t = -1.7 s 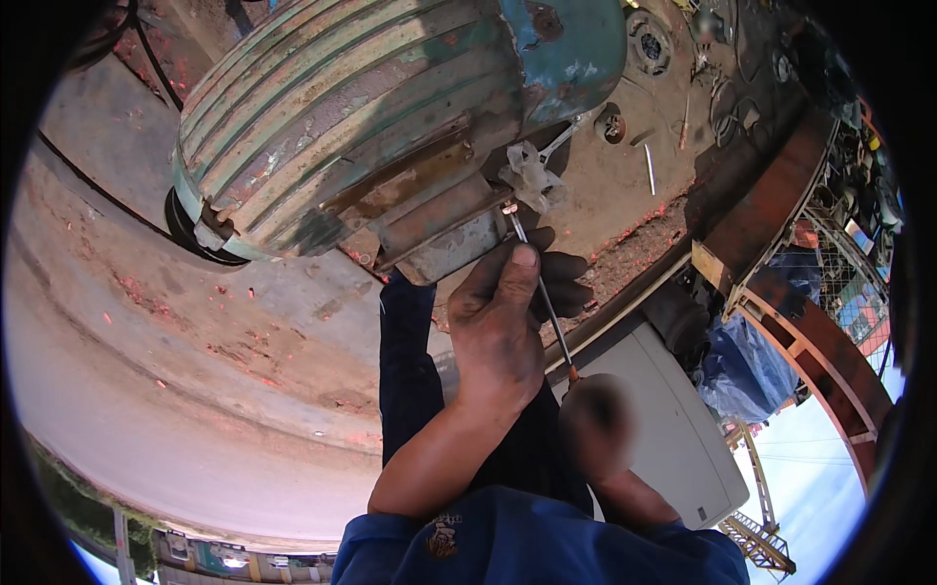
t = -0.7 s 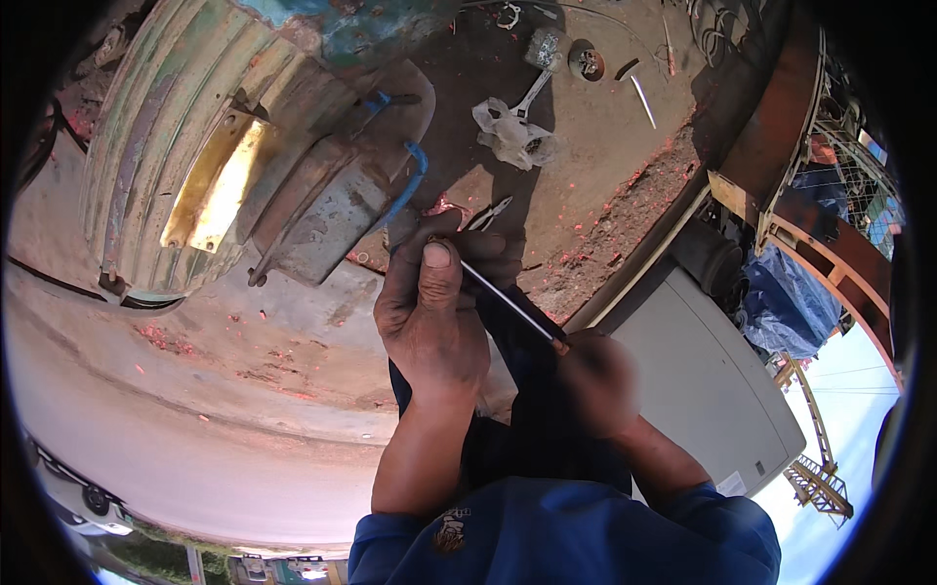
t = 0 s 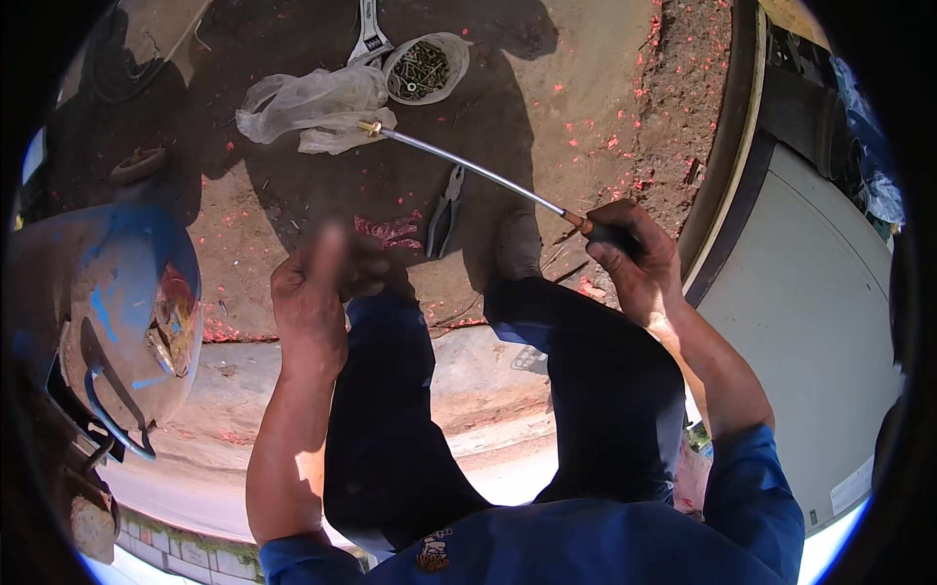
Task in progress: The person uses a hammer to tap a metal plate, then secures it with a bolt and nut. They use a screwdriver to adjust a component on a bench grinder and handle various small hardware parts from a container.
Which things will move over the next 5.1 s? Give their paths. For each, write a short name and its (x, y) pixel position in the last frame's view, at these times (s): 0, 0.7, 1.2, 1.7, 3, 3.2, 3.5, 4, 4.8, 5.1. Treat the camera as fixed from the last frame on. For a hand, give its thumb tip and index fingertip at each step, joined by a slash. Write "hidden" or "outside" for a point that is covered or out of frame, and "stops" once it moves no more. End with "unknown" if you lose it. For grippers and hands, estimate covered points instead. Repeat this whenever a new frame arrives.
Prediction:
long screwdriver with orange and black handle: (523, 192) (545, 108) (541, 111) (541, 112) (532, 105) (529, 106) (526, 105) (529, 115) (499, 149) (487, 158)
brass screw with washer: (373, 129) (496, 34) (487, 36) (488, 33) (478, 24) (472, 25) (468, 24) (471, 36) (406, 92) hidden
round-head brass screw: hidden hidden hidden hidden hidden hidden hidden (439, 55) (417, 80) (417, 85)
left hand: (347, 239)/(360, 240) (441, 156)/(451, 141) (431, 124)/(440, 95) (452, 111)/(419, 67) (395, 77)/(393, 75) (397, 78)/(403, 71) (395, 71)/(396, 66) (436, 58)/(430, 56) (415, 84)/(412, 80) (418, 92)/(413, 90)
right hand: (587, 248)/(593, 222) (568, 152)/(567, 146) (565, 155)/(563, 148) (565, 157)/(564, 151) (560, 155)/(560, 146) (559, 155)/(558, 147) (556, 153)/(555, 145) (559, 161)/(559, 153) (545, 189)/(550, 173) (535, 194)/(541, 175)

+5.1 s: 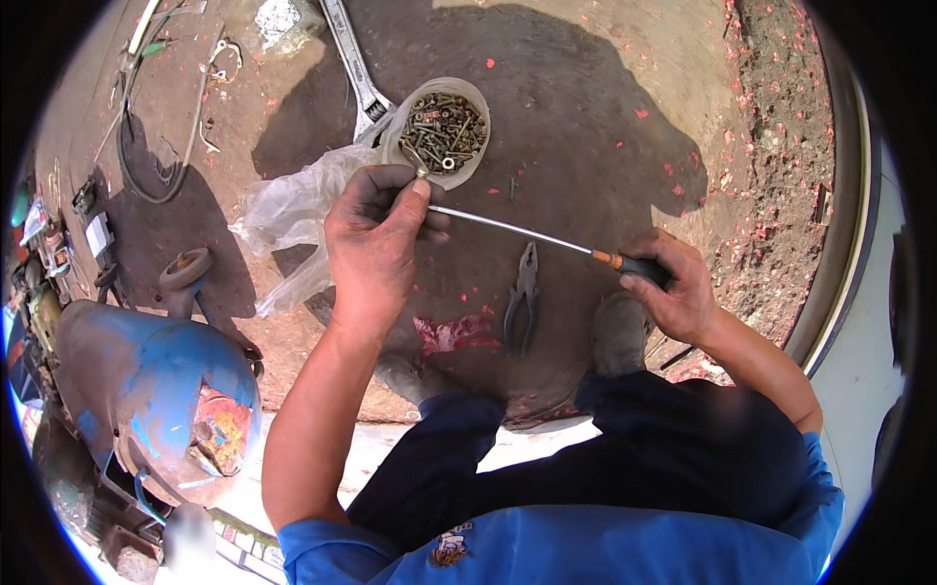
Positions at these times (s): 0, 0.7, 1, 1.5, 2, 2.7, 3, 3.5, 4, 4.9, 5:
long screwdriver with orange and black handle: (556, 241) (573, 247) (581, 259) (584, 261) (586, 255) (631, 199) (621, 219) (603, 264) (604, 272) (627, 220) (625, 223)
brass screw with washer: hidden hidden hidden hidden (457, 236) (529, 121) (510, 159) (488, 252) hidden hidden hidden
round-head brass screw: (422, 171) (449, 194) (453, 195) (458, 223) (449, 202) hidden hidden hidden hidden hidden hidden
left hand: (422, 182)/(420, 177) (441, 208)/(435, 200) (448, 211)/(444, 205) (450, 236)/(448, 214) (444, 217)/(437, 217) (445, 207)/(448, 187) (480, 244)/(475, 217) (483, 267)/(481, 244) (485, 288)/(482, 268) (448, 152)/(453, 127) (449, 146)/(453, 123)
right hand: (625, 285)/(631, 257) (646, 273)/(648, 247) (648, 283)/(650, 260) (654, 288)/(651, 264) (657, 282)/(663, 254) (679, 260)/(681, 243) (674, 270)/(678, 251) (667, 291)/(671, 266) (668, 294)/(670, 267) (674, 264)/(676, 247) (672, 266)/(674, 248)

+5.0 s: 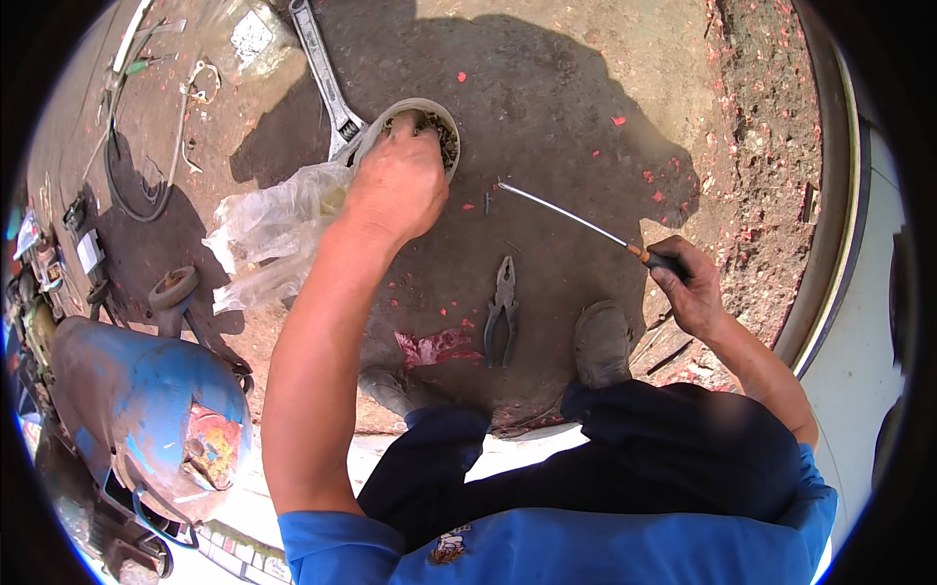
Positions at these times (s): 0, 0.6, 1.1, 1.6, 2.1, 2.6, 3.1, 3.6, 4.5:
long screwdriver with orange and black handle: (603, 233) (601, 230) (589, 239) (572, 260) (579, 256) (426, 368) (513, 185) (567, 169) (564, 178)
small dull metal screw: hidden hidden (390, 181) (418, 231) (401, 236) (118, 506) hidden hidden hidden
left hand: (422, 163)/(426, 139) (423, 180)/(419, 164) (386, 185)/(392, 172) (402, 226)/(418, 218) (391, 234)/(396, 223) (149, 538)/(131, 490) (237, 294)/(273, 278) (371, 234)/(365, 216) (430, 333)/(416, 306)
right hand: (652, 274)/(654, 255) (652, 273)/(654, 253) (648, 288)/(653, 263) (642, 307)/(650, 279) (654, 296)/(657, 281) (579, 431)/(547, 379) (600, 247)/(598, 218) (603, 235)/(608, 213) (586, 218)/(589, 200)

